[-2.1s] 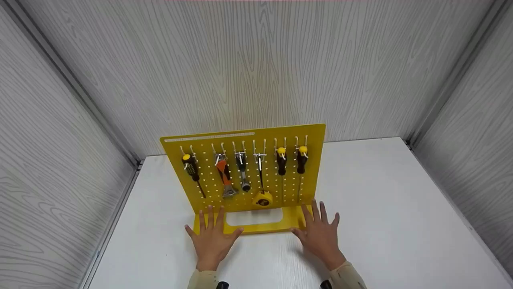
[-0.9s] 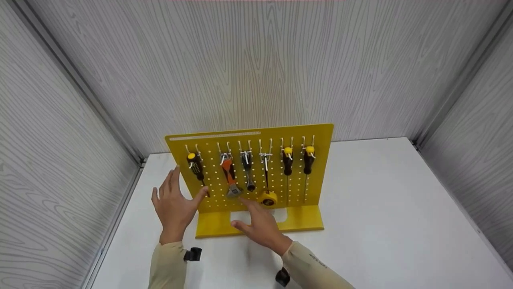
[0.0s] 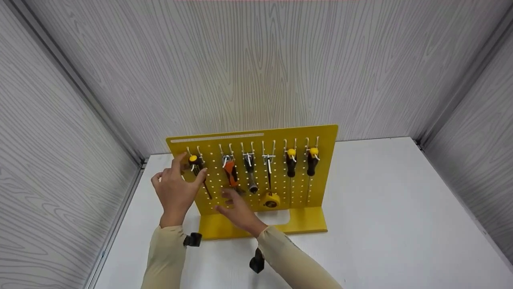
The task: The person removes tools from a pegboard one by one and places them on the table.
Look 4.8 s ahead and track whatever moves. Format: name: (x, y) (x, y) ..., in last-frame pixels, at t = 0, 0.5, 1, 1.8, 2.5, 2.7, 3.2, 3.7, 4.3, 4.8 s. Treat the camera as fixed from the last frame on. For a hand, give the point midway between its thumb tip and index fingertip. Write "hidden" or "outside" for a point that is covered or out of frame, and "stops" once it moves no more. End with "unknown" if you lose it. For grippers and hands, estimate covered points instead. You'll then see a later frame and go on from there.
black and yellow screwdriver with dark shaft: (200, 173) (200, 173) (200, 174) (200, 177) (199, 181) (199, 183) (199, 187) (203, 192) (227, 201) (267, 214)
left hand: (194, 159) (194, 159) (194, 159) (193, 158) (191, 162) (191, 165) (190, 170) (194, 176) (213, 190) (250, 207)
right hand: (214, 193) (206, 189) (203, 189) (206, 199) (207, 200) (207, 203) (208, 207) (213, 214) (243, 216) (287, 216)

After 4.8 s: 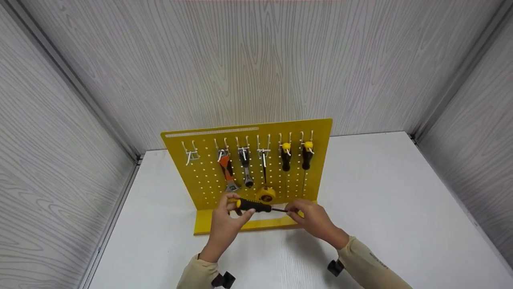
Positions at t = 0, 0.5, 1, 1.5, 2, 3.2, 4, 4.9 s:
black and yellow screwdriver with dark shaft: (263, 208) (290, 214) (304, 218) (327, 220) (343, 227) (347, 231) stops
left hand: (245, 201) (273, 207) (287, 212) (308, 219) (323, 225) (323, 229) (321, 229) (256, 210)
right hand: (282, 210) (310, 214) (327, 219) (352, 217) (366, 222) (376, 223) (377, 223) (331, 202)

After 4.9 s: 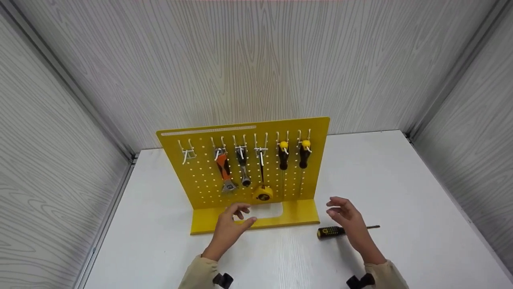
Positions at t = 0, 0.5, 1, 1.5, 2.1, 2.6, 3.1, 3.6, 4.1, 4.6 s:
orange-handled adjustable wrench: (224, 171) (224, 171) (224, 171) (224, 171) (225, 169) (225, 173) (224, 175) (224, 179) (223, 184) (230, 191)
left hand: (254, 209) (223, 191) (210, 170) (211, 160) (219, 160) (219, 160) (219, 161) (218, 163) (217, 168) (223, 178)
right hand: (328, 201) (281, 210) (250, 202) (236, 193) (229, 192) (231, 190) (232, 193) (231, 192) (230, 196) (240, 204)

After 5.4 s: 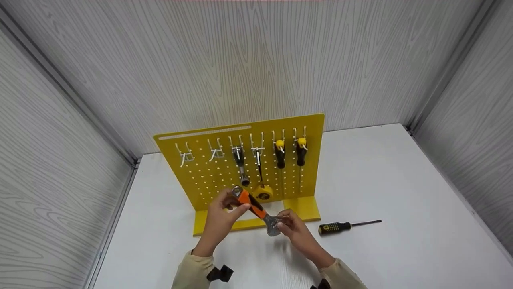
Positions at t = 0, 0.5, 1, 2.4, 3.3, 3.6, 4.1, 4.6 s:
orange-handled adjustable wrench: (256, 209) (270, 218) (287, 228) (340, 248) (355, 244) stops
left hand: (244, 196) (251, 208) (269, 220) (316, 249) (329, 247) (329, 247) (328, 246) (324, 245)
right hand: (273, 217) (291, 217) (311, 224) (359, 236) (373, 234) (375, 236) stops

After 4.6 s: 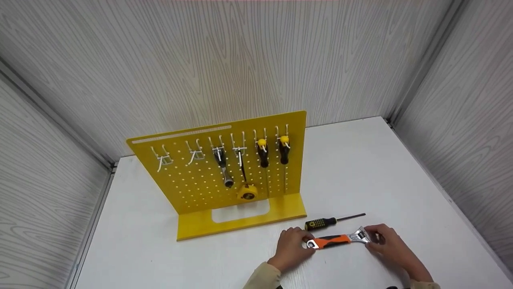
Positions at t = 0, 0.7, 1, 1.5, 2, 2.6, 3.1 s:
left hand: (310, 242) (309, 237) (288, 226) (246, 214) (225, 202) (219, 186) (214, 169)
right hand: (361, 233) (363, 232) (359, 224) (324, 212) (293, 207) (256, 204) (240, 194)

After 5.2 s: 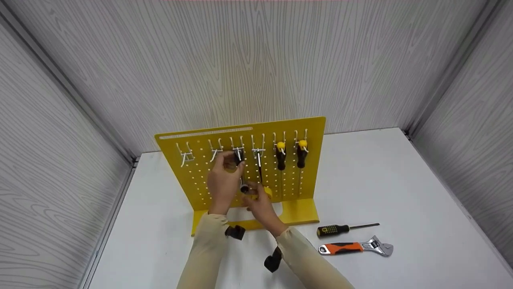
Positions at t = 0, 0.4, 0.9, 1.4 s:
dark-handled ratchet wrench: (241, 169) (242, 171) (243, 175) (246, 181)
left hand: (236, 154) (237, 155) (238, 159) (240, 164)

